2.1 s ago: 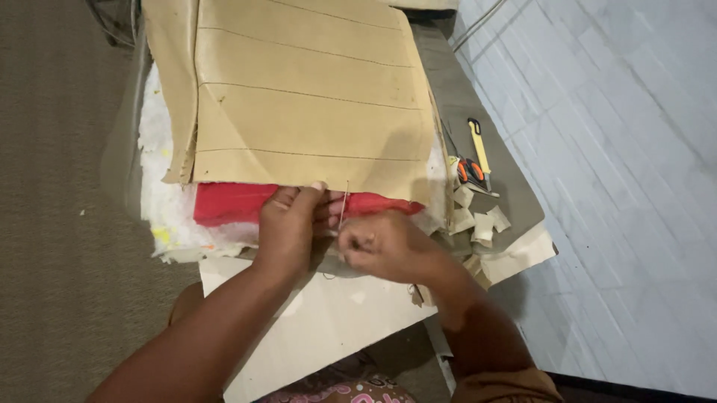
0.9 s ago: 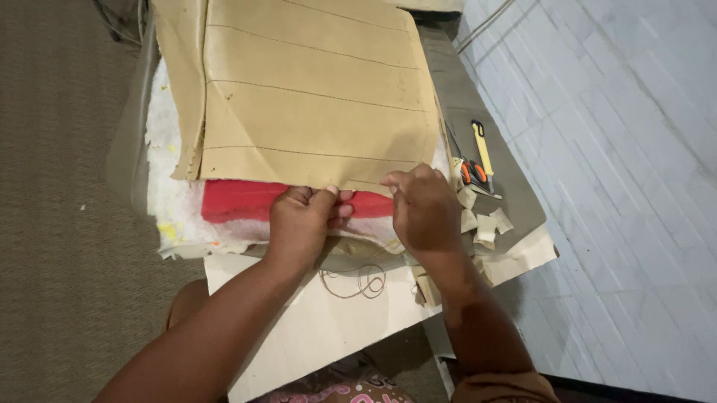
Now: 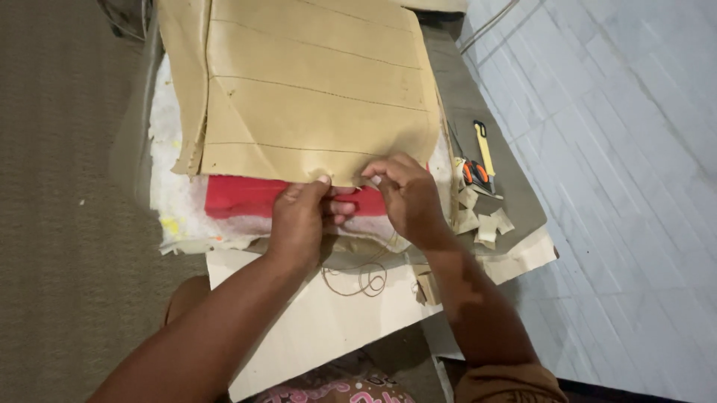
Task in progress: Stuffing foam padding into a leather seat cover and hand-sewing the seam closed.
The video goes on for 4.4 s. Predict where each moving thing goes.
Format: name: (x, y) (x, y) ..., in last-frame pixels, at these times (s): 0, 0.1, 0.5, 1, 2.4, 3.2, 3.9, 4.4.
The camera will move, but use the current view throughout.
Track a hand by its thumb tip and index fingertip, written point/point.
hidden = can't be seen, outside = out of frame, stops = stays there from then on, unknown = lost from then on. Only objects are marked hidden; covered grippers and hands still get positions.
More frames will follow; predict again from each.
sewing needle with brown thread: (361, 179) (359, 180) (355, 177) (317, 174) (346, 239) (352, 179) (342, 182) (339, 175)
left hand: (328, 177)/(348, 186) (332, 181)/(343, 191) (333, 179)/(342, 186) (327, 193)/(338, 198) (340, 178)/(336, 188) (336, 186)/(341, 192) (337, 187)/(340, 195) (302, 169)/(321, 197)
right hand: (378, 180)/(365, 178) (366, 180)/(357, 177) (368, 180)/(370, 170) (321, 179)/(328, 175) (342, 219)/(338, 244) (378, 182)/(365, 182) (365, 179)/(348, 185) (355, 177)/(345, 175)

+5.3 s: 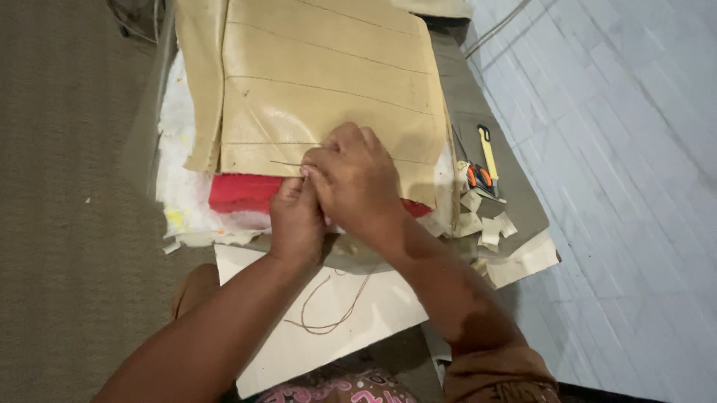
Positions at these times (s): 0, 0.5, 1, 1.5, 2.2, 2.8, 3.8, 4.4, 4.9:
sewing needle with brown thread: (289, 163) (324, 347) (312, 168) (390, 195) (390, 183) (376, 179) (342, 172) (361, 187) (342, 269)
left hand: (310, 172)/(320, 193) (311, 172)/(316, 193) (301, 168)/(309, 183) (345, 171)/(343, 190) (347, 186)/(344, 202) (352, 182)/(352, 194) (353, 188)/(357, 206) (356, 179)/(355, 196) (343, 173)/(346, 189)
right hand: (305, 166)/(311, 161) (345, 369)/(336, 360) (316, 179)/(326, 181) (392, 215)/(385, 212) (406, 186)/(401, 186) (387, 180)/(383, 177) (354, 177)/(355, 175) (350, 196)/(370, 175) (349, 272)/(347, 275)

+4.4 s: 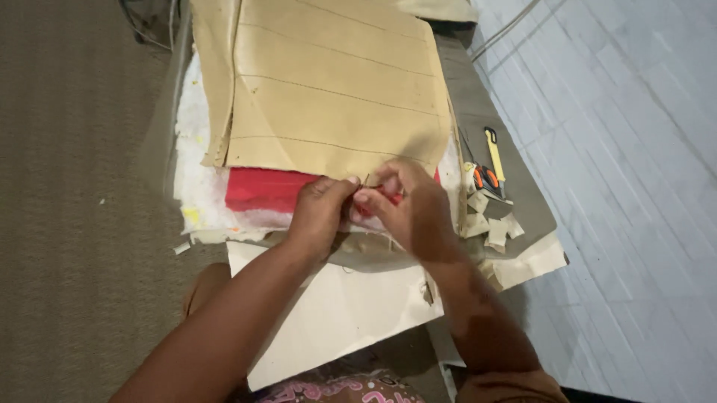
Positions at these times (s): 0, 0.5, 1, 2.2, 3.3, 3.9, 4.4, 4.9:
sewing needle with brown thread: (367, 187) (348, 266) (402, 177) (371, 178) (332, 168) (321, 294) (331, 177) (356, 181)
left hand: (362, 179)/(361, 196) (350, 173)/(353, 190) (366, 184)/(361, 197) (351, 175)/(354, 195) (333, 176)/(336, 192) (319, 173)/(332, 194) (313, 160)/(353, 184) (323, 164)/(355, 179)
right hand: (356, 196)/(376, 175) (355, 270)/(352, 273) (421, 184)/(405, 174) (386, 181)/(375, 178) (360, 170)/(358, 164) (327, 297)/(325, 303) (339, 179)/(356, 167) (365, 185)/(366, 183)

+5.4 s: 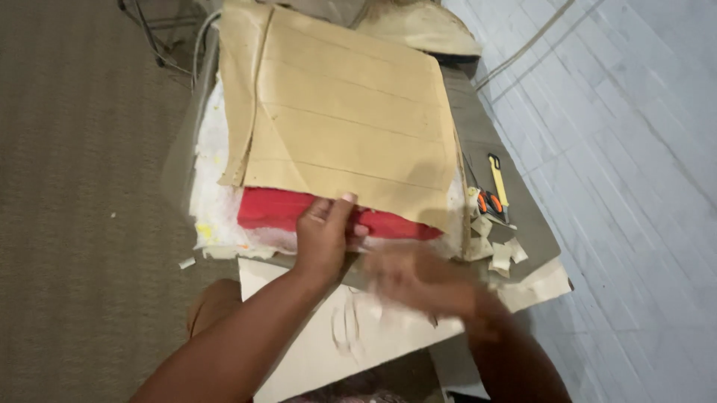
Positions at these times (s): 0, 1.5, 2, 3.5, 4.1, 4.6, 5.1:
sewing needle with brown thread: (367, 274) (361, 196) (338, 190) (367, 331) (338, 259) (413, 204) (407, 205)
left hand: (351, 198)/(355, 210) (335, 199)/(338, 204) (331, 196)/(335, 202) (309, 188)/(318, 202) (311, 185)/(323, 202) (386, 210)/(378, 224) (376, 213)/(373, 226)
right hand: (380, 291)/(380, 293) (379, 201)/(364, 198) (355, 194)/(347, 192) (372, 327)/(372, 346) (337, 270)/(344, 272) (423, 209)/(412, 205) (426, 213)/(418, 208)

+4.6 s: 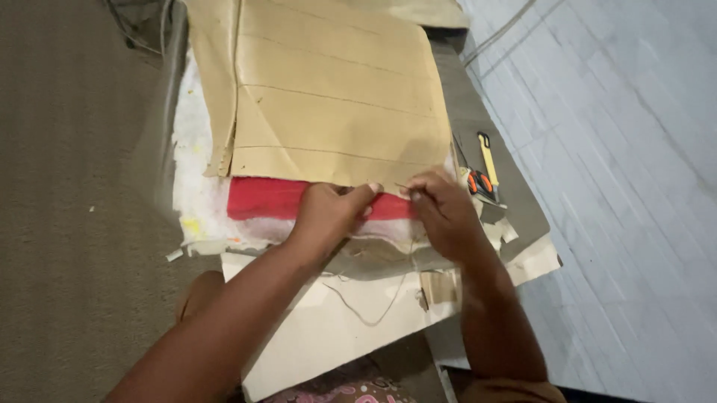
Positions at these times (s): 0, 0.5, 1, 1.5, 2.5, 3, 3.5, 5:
sewing needle with brown thread: (403, 186) (397, 187) (389, 186) (386, 182) (365, 181) (346, 181) (336, 211) (389, 191)
left hand: (376, 193)/(368, 208) (366, 197)/(363, 210) (366, 194)/(365, 209) (361, 187)/(363, 200) (356, 189)/(365, 200) (358, 191)/(366, 201) (340, 210)/(339, 212) (361, 197)/(360, 213)
right hand: (414, 191)/(402, 187) (417, 195)/(408, 190) (409, 194)/(402, 192) (397, 184)/(390, 182) (397, 186)/(393, 180) (381, 181)/(383, 187) (330, 233)/(322, 230) (402, 191)/(396, 189)

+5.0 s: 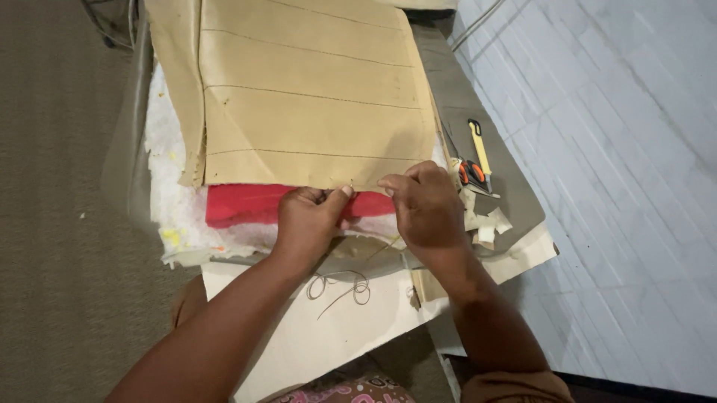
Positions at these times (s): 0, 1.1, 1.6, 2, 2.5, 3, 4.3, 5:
sewing needle with brown thread: (375, 186) (354, 178) (323, 174) (304, 361) (330, 187) (349, 281) (332, 179) (339, 176)
left hand: (347, 193)/(347, 209) (327, 177)/(336, 196) (330, 186)/(340, 201) (330, 178)/(339, 198) (284, 171)/(330, 191) (297, 169)/(328, 189) (328, 189)/(331, 198) (300, 180)/(315, 192)
right hand: (389, 185)/(383, 183) (368, 179)/(359, 177) (331, 175)/(333, 170) (316, 361)/(309, 365) (328, 186)/(342, 185) (341, 313)/(355, 297) (345, 175)/(336, 179) (363, 175)/(349, 178)

